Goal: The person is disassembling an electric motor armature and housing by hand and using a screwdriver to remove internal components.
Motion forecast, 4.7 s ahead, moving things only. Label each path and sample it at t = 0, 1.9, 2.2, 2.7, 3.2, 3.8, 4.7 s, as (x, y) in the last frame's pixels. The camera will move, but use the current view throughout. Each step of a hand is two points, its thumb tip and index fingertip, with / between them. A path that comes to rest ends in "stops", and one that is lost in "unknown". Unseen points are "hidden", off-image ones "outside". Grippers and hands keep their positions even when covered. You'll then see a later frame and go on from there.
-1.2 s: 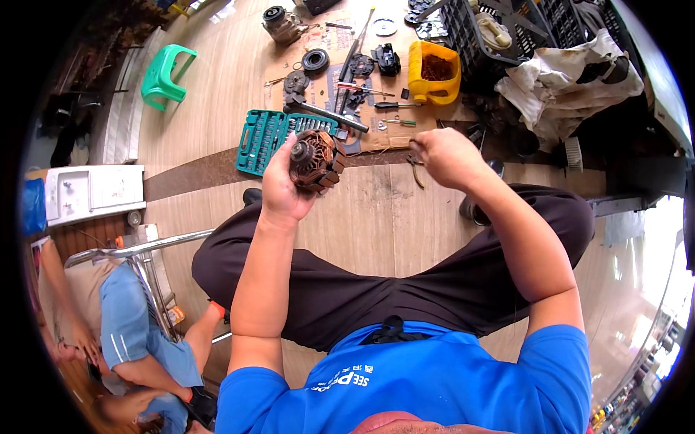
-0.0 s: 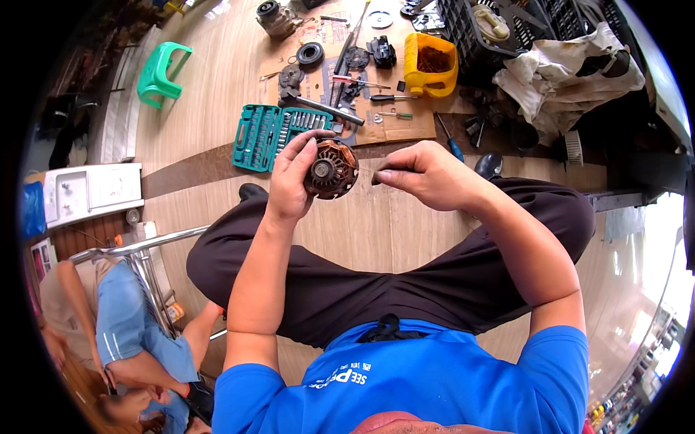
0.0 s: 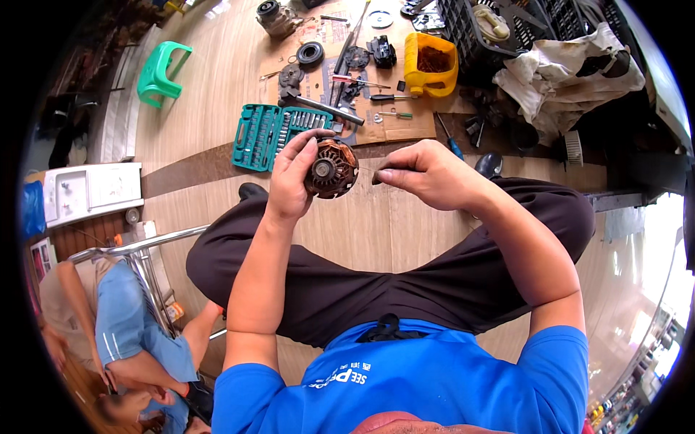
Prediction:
copper-wound motor armature: (330, 169) (337, 182) (337, 167) (255, 153) (261, 161) (265, 163) (268, 166)
pliers with olive handles: (407, 160) (407, 160) (407, 160) (410, 156) (406, 158) (310, 158) (297, 166)
thin copper wire strand: (368, 163) hidden (433, 278) (405, 261) (362, 235) (381, 252) (409, 276)
left hand: (312, 142)/(330, 132) (332, 172)/(340, 174) (349, 166)/(341, 158) (268, 171)/(243, 137) (272, 177)/(254, 139) (272, 181)/(252, 147) (273, 183)/(253, 148)
right hand: (382, 177)/(381, 178) (332, 190)/(332, 192) (334, 172)/(333, 176) (399, 165)/(417, 151) (406, 163)/(407, 160) (321, 171)/(311, 150) (309, 178)/(300, 155)

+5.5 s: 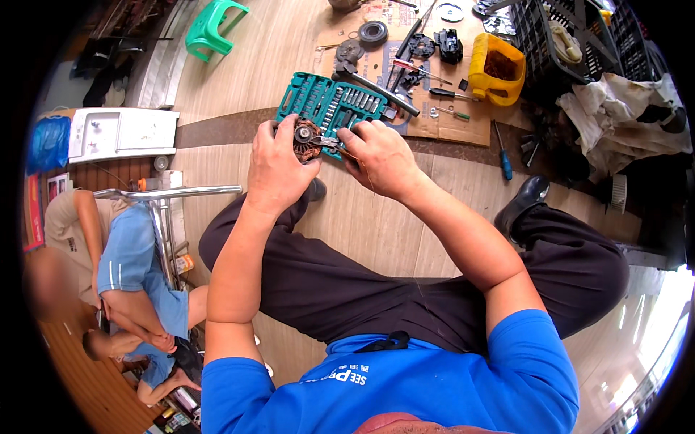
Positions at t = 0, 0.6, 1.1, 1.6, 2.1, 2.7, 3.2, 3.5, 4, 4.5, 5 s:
copper-wound motor armature: (305, 140) (304, 139) (303, 138) (302, 138) (305, 138) (309, 131) (320, 127) (318, 130) (318, 135) (358, 143) (393, 154)
pliers with olive handles: (336, 144) (338, 143) (335, 145) (332, 144) (335, 144) (423, 144) (457, 179) stops
thin copper wire strand: (413, 273) (410, 269) (408, 264) (417, 277) (418, 284) (430, 279) stops
right hand: (350, 159)/(345, 137) (353, 153)/(347, 131) (349, 161)/(346, 138) (345, 164)/(343, 137) (348, 157)/(347, 142) (420, 156)/(428, 148) (405, 145)/(409, 142) (369, 170)/(385, 169) (360, 211)/(374, 228) (394, 201)/(392, 206) (401, 191)/(399, 206)

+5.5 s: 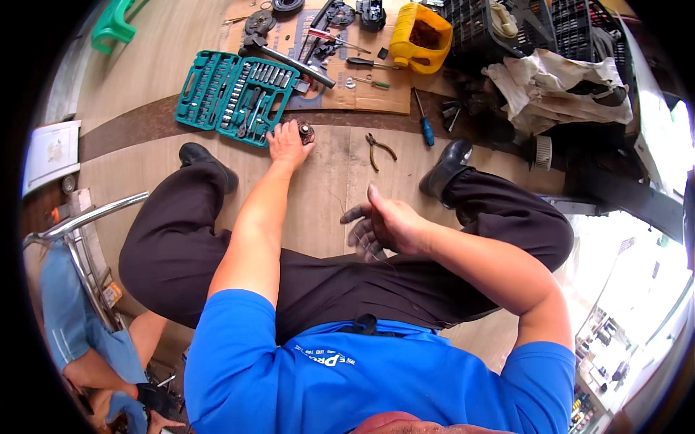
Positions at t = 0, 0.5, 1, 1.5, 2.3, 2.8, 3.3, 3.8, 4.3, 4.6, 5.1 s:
thin copper wire strand: (407, 264) (457, 270) (436, 228) (404, 211) (404, 215) (413, 209) (407, 215) (406, 210) stops
left hand: (311, 145)/(294, 120) (301, 86)/(291, 69) outside (338, 35)/(340, 22) (334, 19)/(353, 29) (321, 6)/(335, 21) outside outside outside outside outside
right hand: (362, 194)/(346, 223) (422, 86)/(410, 110) (350, 86)/(340, 104) (364, 54)/(348, 71) (341, 64)/(326, 78) (311, 78)/(309, 98) (302, 81)/(300, 97) (314, 65)/(306, 85) (301, 74)/(302, 91) (319, 67)/(311, 88) (317, 66)/(304, 83)

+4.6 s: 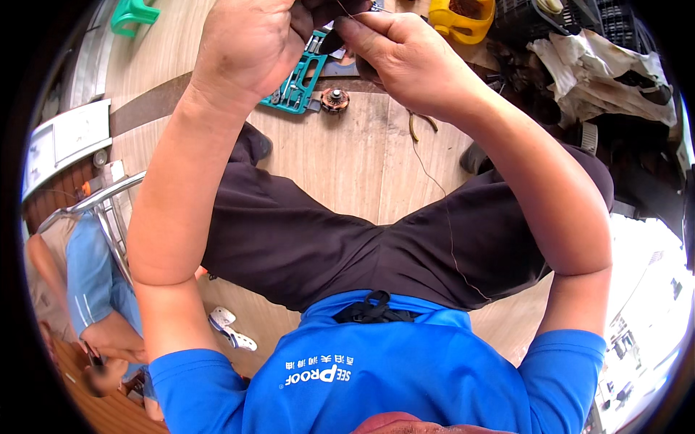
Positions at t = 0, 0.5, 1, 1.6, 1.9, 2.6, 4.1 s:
thin copper wire strand: (440, 186) (438, 183) (452, 171) (497, 237) (484, 230) (471, 238) (418, 179)
left hand: outside outside outside (349, 15)/(358, 28) (353, 25)/(351, 32) outside/(366, 8) outside
right hand: (338, 27)/(334, 50) (335, 26)/(324, 44) (334, 43)/(327, 61) (371, 23)/(378, 54) (378, 16)/(374, 43) outside/(365, 14) (334, 49)/(329, 65)

